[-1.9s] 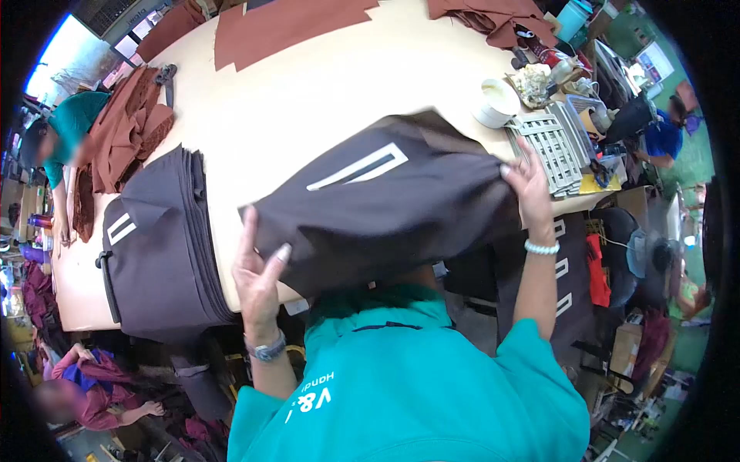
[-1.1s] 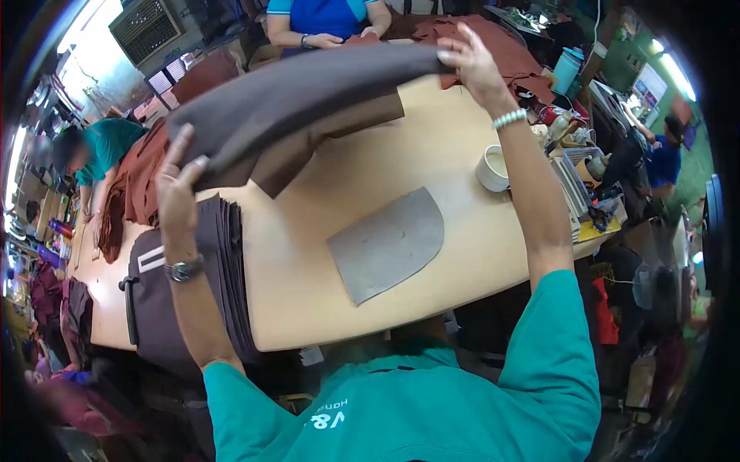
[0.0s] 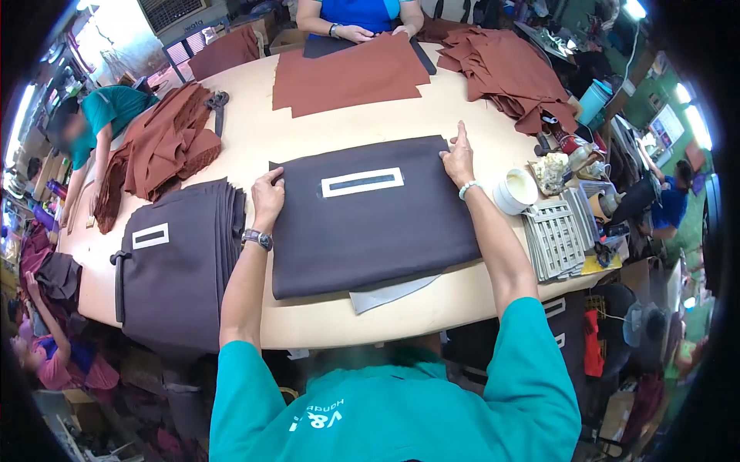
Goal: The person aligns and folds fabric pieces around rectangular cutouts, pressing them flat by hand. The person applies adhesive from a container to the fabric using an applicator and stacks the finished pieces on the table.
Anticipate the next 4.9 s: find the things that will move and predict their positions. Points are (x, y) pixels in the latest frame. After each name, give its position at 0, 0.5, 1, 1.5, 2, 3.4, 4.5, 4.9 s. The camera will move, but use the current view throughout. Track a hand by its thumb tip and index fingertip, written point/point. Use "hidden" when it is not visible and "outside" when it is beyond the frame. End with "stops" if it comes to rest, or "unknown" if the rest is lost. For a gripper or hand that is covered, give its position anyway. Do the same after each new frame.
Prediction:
dark fabric panel with white rectangular frame: (370, 217) (370, 217) (374, 219) (374, 225) (376, 221) (544, 358) (557, 345) (544, 364)
left hand: (281, 180)/(280, 168) (283, 172)/(276, 155) (377, 305)/(370, 264) (313, 320)/(291, 287) (289, 264)/(272, 266) (499, 353)/(507, 331) (517, 332)/(517, 312) (514, 365)/(513, 349)
right hand: (442, 154)/(462, 121) (440, 145)/(459, 114) (365, 304)/(380, 261) (476, 261)/(503, 239) (461, 224)/(495, 198) (591, 338)/(611, 325) (603, 322)/(620, 315) (594, 333)/(610, 324)

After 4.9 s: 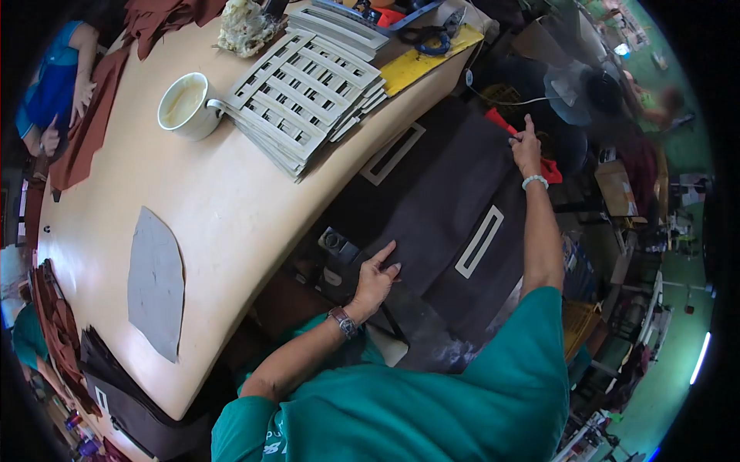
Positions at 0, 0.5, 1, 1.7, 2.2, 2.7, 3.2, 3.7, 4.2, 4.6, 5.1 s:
dark fabric panel with white rectangular frame: (457, 225) (430, 254) stops
dark fabric panel with white rectangular frame: (125, 410) (125, 410) (125, 410) (127, 417) (122, 434) (145, 388) (148, 328) (147, 325) (150, 318) (188, 364) (148, 324)
left hand: (401, 266)/(393, 241) (382, 305)/(383, 284) (142, 377)/(138, 365) (118, 392)/(119, 392) (107, 408)/(112, 407) (187, 370)/(178, 361) (146, 358)/(123, 353) (164, 335)/(136, 320) (114, 330)/(115, 335) (195, 418)/(176, 391) (146, 368)/(125, 351)
right hand: (511, 140)/(527, 115) (439, 118)/(484, 90) (175, 297)/(148, 264) (175, 286)/(160, 249) (170, 297)/(147, 265) (148, 337)/(136, 288) (143, 232)/(131, 189) (157, 229)/(157, 181) (159, 223)/(158, 172) (255, 204)/(241, 127) (173, 177)/(148, 135)

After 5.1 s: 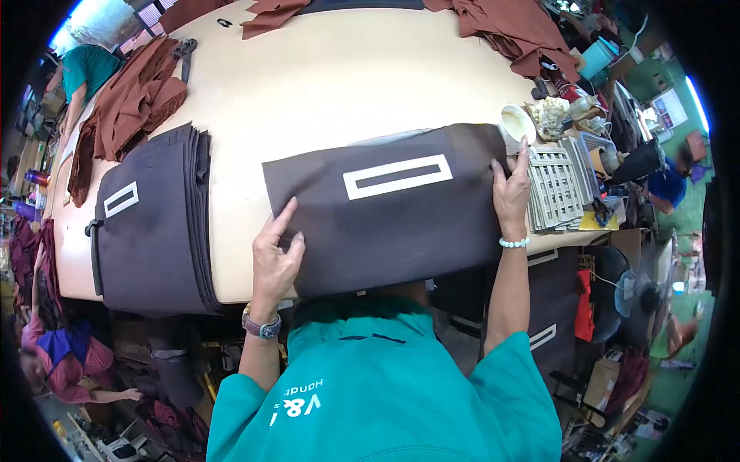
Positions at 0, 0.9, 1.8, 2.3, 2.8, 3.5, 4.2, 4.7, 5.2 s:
dark fabric panel with white rectangular frame: (395, 214) (404, 208) (390, 213) (382, 213) (380, 215) (382, 214) (385, 214) (386, 215) (401, 218)
left hand: (298, 235)/(295, 199) (323, 221)/(301, 199) stops
right hand: (497, 160)/(527, 134) (499, 130)/(522, 128) (455, 191)/(430, 161) (444, 183)/(440, 153) (446, 178)/(433, 147) (438, 189)/(420, 154) (379, 198)/(358, 166) (369, 205)/(338, 179) (512, 220)/(533, 196)

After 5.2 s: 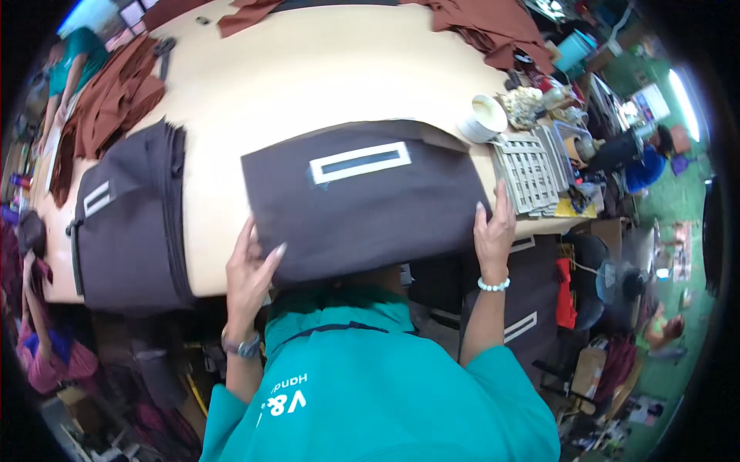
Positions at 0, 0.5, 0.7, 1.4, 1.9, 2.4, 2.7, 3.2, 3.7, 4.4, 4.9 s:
dark fabric panel with white rectangular frame: (368, 204) (367, 206) (359, 182) (303, 52) (322, 190) (318, 155) (318, 141) (316, 142) (319, 145) stops
left hand: (283, 250)/(258, 217) (271, 215)/(257, 174) (240, 114)/(243, 88) (165, 140)/(165, 118) (220, 223)/(217, 198) (216, 127)/(218, 111) (221, 108)/(223, 96) (219, 105)/(216, 94) (222, 111)/(218, 98) (321, 159)/(309, 120) (322, 233)/(311, 187)
right hand: (483, 205)/(504, 181) (486, 191)/(501, 157) (476, 99)/(489, 82) (468, 68)/(496, 40) (438, 180)/(470, 144) (406, 88)/(441, 54) (398, 72)/(426, 38) (397, 67)/(430, 40) (401, 73)/(434, 47) (399, 69)/(432, 44) (299, 248)/(316, 195)

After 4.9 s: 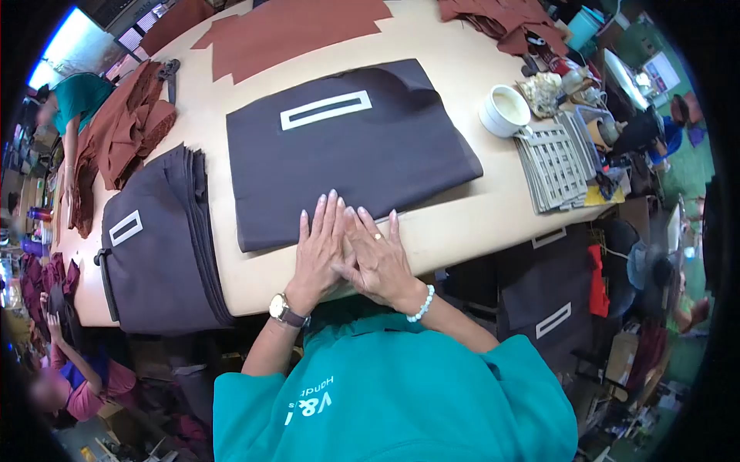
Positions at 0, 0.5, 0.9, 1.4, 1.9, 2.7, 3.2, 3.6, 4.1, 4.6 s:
dark fabric panel with white rectangular frame: (343, 159) (346, 160) (339, 156) (347, 154) (462, 185) (575, 304) (556, 296) (557, 297) (552, 301) (550, 284)
left hand: (356, 246)/(340, 201) (288, 275)/(257, 245) (261, 230)/(238, 236) (250, 189)/(245, 160) (293, 179)/(301, 149) (529, 314)/(551, 289) (529, 302)/(519, 280) (528, 330)/(534, 297) (517, 342)/(515, 335) (504, 337)/(495, 329)
right hand: (334, 265)/(347, 211) (465, 202)/(500, 176) (448, 174)/(486, 142) (441, 128)/(476, 98) (579, 171)/(624, 155) (611, 304)/(631, 294) (593, 280)/(609, 262) (594, 275)/(610, 260) (596, 277)/(607, 259) (572, 301)/(590, 303)

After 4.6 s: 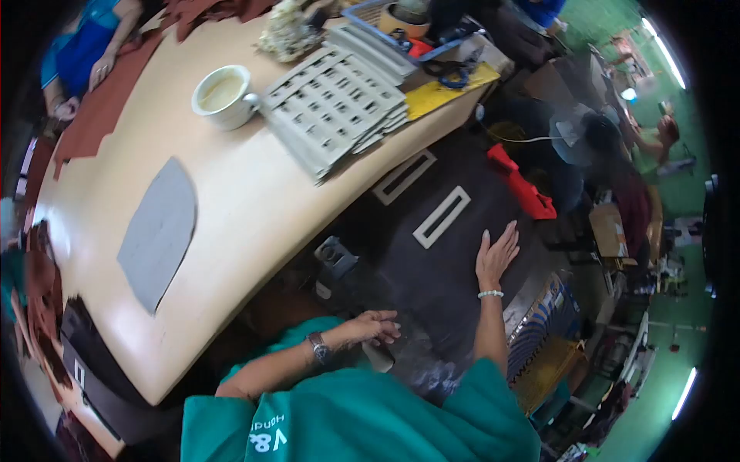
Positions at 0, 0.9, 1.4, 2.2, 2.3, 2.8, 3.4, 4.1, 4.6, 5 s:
dark fabric panel with white rectangular frame: (102, 381) (102, 381) (102, 381) (102, 381) (102, 381) (97, 402) (132, 331) (170, 280) (169, 271) (182, 283)
left hand: (396, 326)/(394, 313) (90, 371)/(79, 381) (90, 357)/(84, 366) (82, 359)/(81, 358) (77, 354)/(74, 360) (62, 373)/(74, 375) (104, 277)/(112, 239) (150, 307)/(125, 289) (118, 299)/(113, 303) (145, 342)/(132, 318)
right hand: (489, 231)/(516, 221) (164, 320)/(143, 284) (164, 317)/(144, 283) (165, 315)/(143, 282) (164, 314)/(143, 281) (164, 318)/(144, 282) (131, 273)/(145, 213) (189, 167)/(165, 127) (198, 178)/(185, 126) (218, 189)/(202, 137)

